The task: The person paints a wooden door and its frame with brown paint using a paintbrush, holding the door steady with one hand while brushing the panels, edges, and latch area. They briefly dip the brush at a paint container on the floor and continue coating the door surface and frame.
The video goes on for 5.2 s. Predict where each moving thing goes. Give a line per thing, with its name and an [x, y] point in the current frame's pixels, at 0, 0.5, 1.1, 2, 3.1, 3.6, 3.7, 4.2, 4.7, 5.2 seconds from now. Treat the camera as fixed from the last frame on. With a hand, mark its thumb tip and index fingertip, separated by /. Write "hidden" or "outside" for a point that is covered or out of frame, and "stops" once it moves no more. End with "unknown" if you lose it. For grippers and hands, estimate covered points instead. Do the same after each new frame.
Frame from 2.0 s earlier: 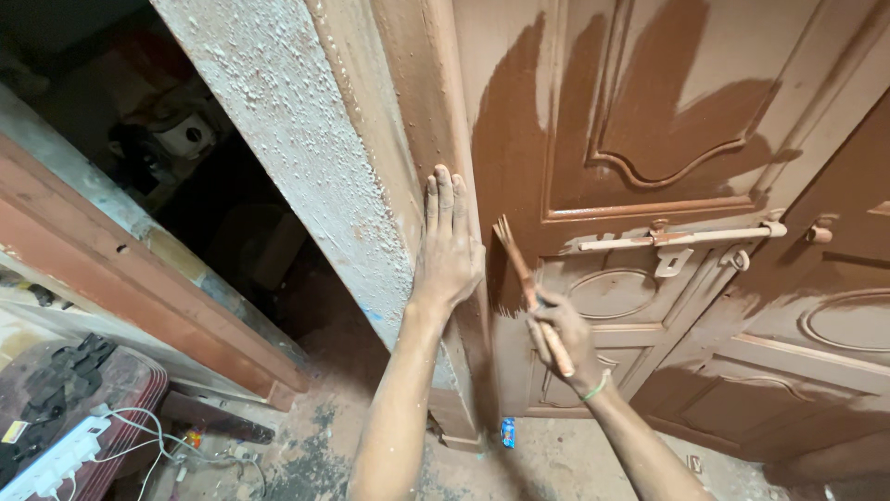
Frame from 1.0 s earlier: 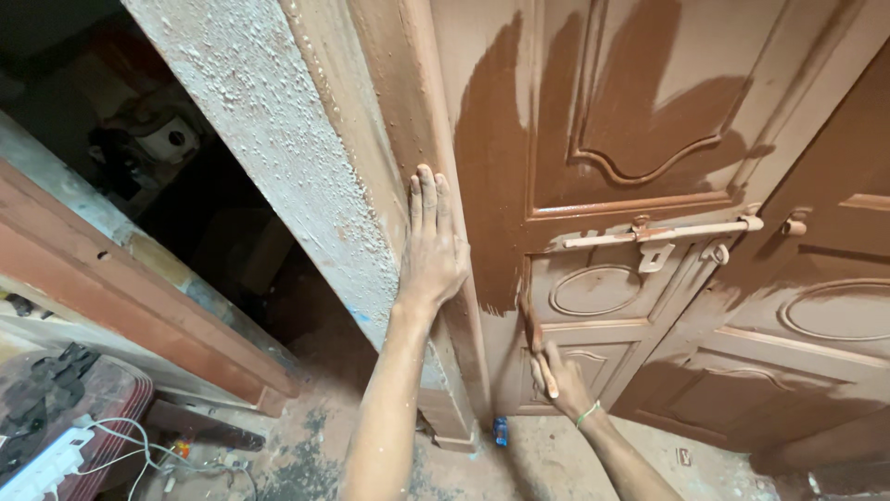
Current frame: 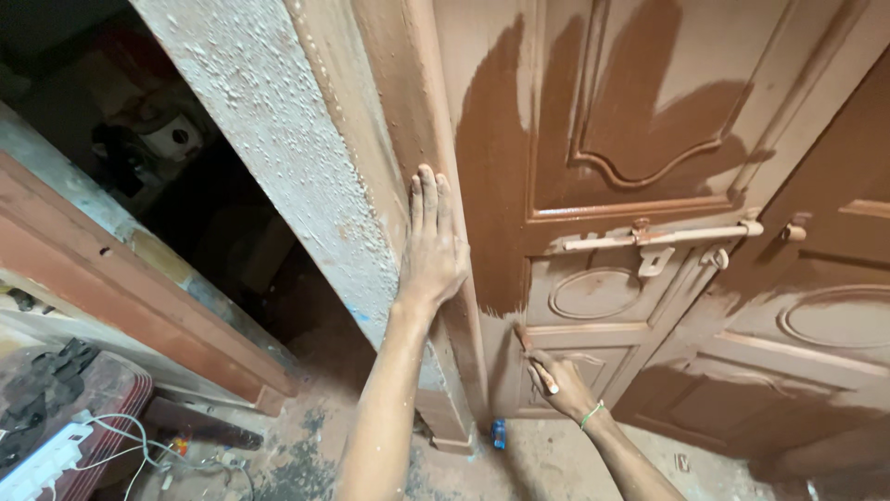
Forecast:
paintbrush with wooden handle: [534, 360] [521, 260] [530, 128] [526, 185] [631, 19] [593, 111] [628, 27] [533, 238] [685, 9] [663, 120]
left hand: [455, 234]/[436, 178] [456, 236]/[438, 176] [444, 180]/[420, 114] [439, 184]/[416, 116] [466, 134]/[423, 73] [452, 149]/[418, 95] [450, 148]/[417, 94] [447, 153]/[415, 99] stops
right hand: [518, 356]/[512, 343] [537, 284]/[515, 258] [548, 165]/[547, 161] [522, 203]/[520, 186] [640, 85]/[645, 35] [597, 135]/[602, 132] [628, 70]/[624, 27] [557, 266]/[550, 254] [690, 86]/[678, 28] [672, 155]/[658, 121]

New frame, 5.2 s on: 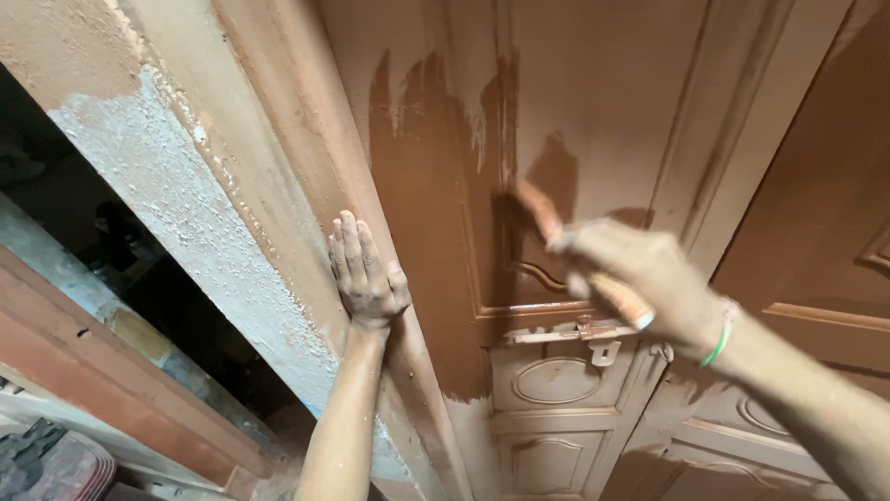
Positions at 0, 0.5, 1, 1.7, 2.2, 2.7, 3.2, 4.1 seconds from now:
paintbrush with wooden handle: [567, 248] [555, 321] [621, 158] [720, 147] [648, 252] [640, 340] [683, 257] [695, 314]
left hand: [390, 257]/[357, 215] [389, 253]/[354, 211] [500, 254]/[458, 196] [519, 257]/[483, 199] [537, 263]/[503, 204] [541, 267]/[506, 212] [556, 271]/[522, 212] [591, 263]/[557, 202]
right hand: [578, 278]/[562, 250] [582, 353]/[555, 337] [649, 213]/[616, 191] [734, 210]/[703, 177] [679, 287]/[649, 264] [665, 356]/[642, 345] [714, 293]/[674, 272] [722, 340]/[687, 324]

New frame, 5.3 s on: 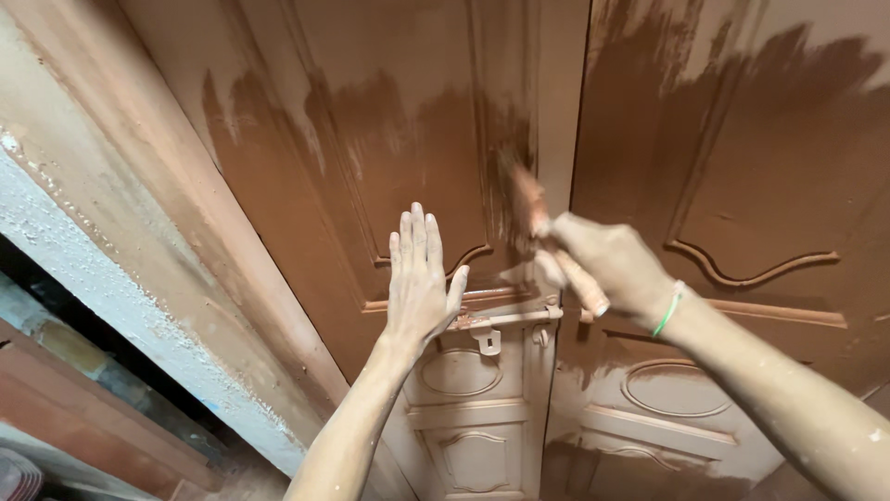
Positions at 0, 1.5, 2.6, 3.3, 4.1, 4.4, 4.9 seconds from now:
paintbrush with wooden handle: [545, 234] [572, 315] [624, 197] [599, 200] [544, 328] [559, 326] [519, 340]
left hand: [465, 269]/[426, 215] [497, 289]/[463, 237] [503, 289]/[470, 236] [497, 293]/[463, 242] [495, 322]/[462, 274] [475, 323]/[440, 279] [441, 324]/[406, 283]
right hand: [549, 261]/[548, 244] [572, 328]/[585, 317] [610, 245]/[619, 215] [591, 242]/[596, 214] [538, 353]/[542, 336] [552, 358]/[563, 340] [525, 354]/[527, 343]

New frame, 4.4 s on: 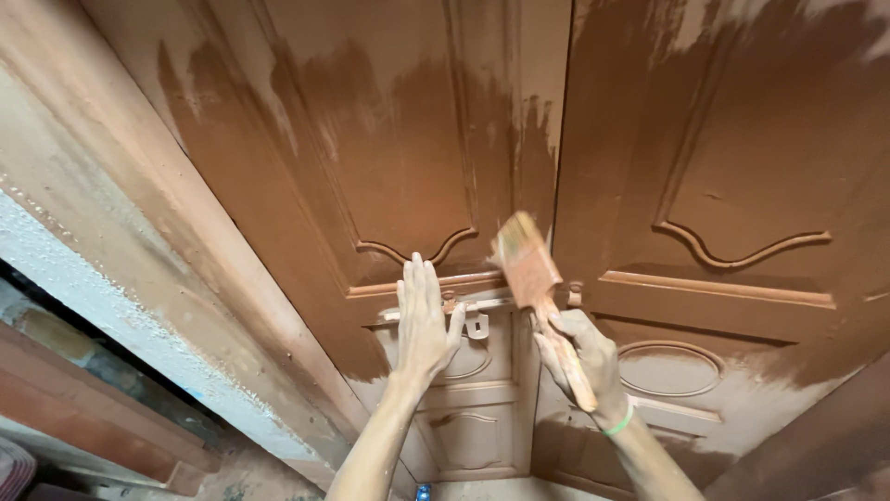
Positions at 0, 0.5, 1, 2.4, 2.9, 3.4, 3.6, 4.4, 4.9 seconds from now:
paintbrush with wooden handle: [545, 309] [506, 322] [473, 347] [640, 336] [588, 308] [562, 328] [579, 280] [554, 358] [525, 343]
left hand: [461, 306]/[426, 262] [427, 307]/[391, 266] [404, 309]/[371, 264] [490, 302]/[465, 252] [466, 302]/[436, 251] [491, 302]/[467, 252] [491, 303]/[468, 253] [482, 319]/[452, 273] [447, 338]/[417, 297]
right hand: [538, 341]/[549, 323] [513, 336]/[514, 325] [475, 364]/[474, 355] [609, 357]/[596, 356] [585, 331]/[592, 308] [555, 340]/[558, 331] [568, 309]/[581, 292] [551, 367]/[559, 350] [520, 347]/[526, 339]

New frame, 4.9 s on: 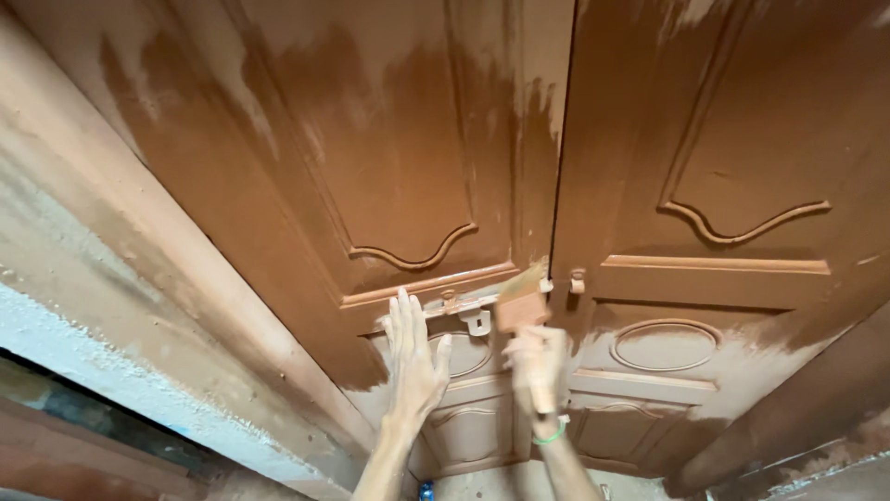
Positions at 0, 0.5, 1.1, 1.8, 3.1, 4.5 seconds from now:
paintbrush with wooden handle: [528, 334] [593, 326] [502, 341] [425, 370] [588, 301] [558, 336]
left hand: [448, 338]/[413, 298] [424, 341]/[390, 300] [400, 329]/[369, 292] [368, 338]/[335, 301] [447, 324]/[413, 286] [379, 373]/[339, 341]
right hand: [524, 340]/[529, 330] [594, 333]/[594, 324] [513, 344]/[505, 344] [425, 373]/[426, 371] [563, 328]/[574, 315] [544, 348]/[557, 334]

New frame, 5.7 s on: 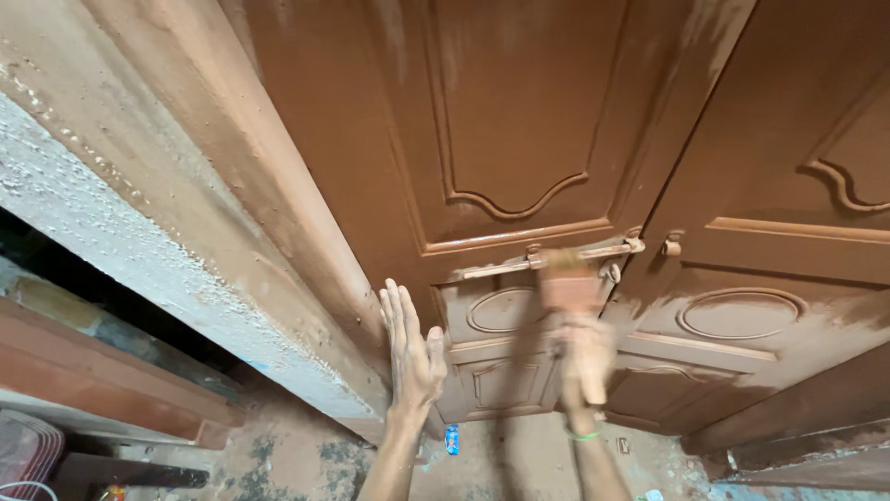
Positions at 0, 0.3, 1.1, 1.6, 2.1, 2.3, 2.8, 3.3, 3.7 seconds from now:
paintbrush with wooden handle: [577, 320] [481, 350] [470, 359] [623, 317] [519, 334] [504, 341] [540, 331] [540, 334] [532, 344]
right hand: [573, 331]/[568, 326] [490, 365]/[485, 353] [474, 378]/[469, 367] [602, 337]/[628, 321] [512, 352]/[518, 331] [506, 358]/[506, 338] [532, 340]/[539, 323] [533, 354]/[539, 335] [523, 360]/[529, 342]

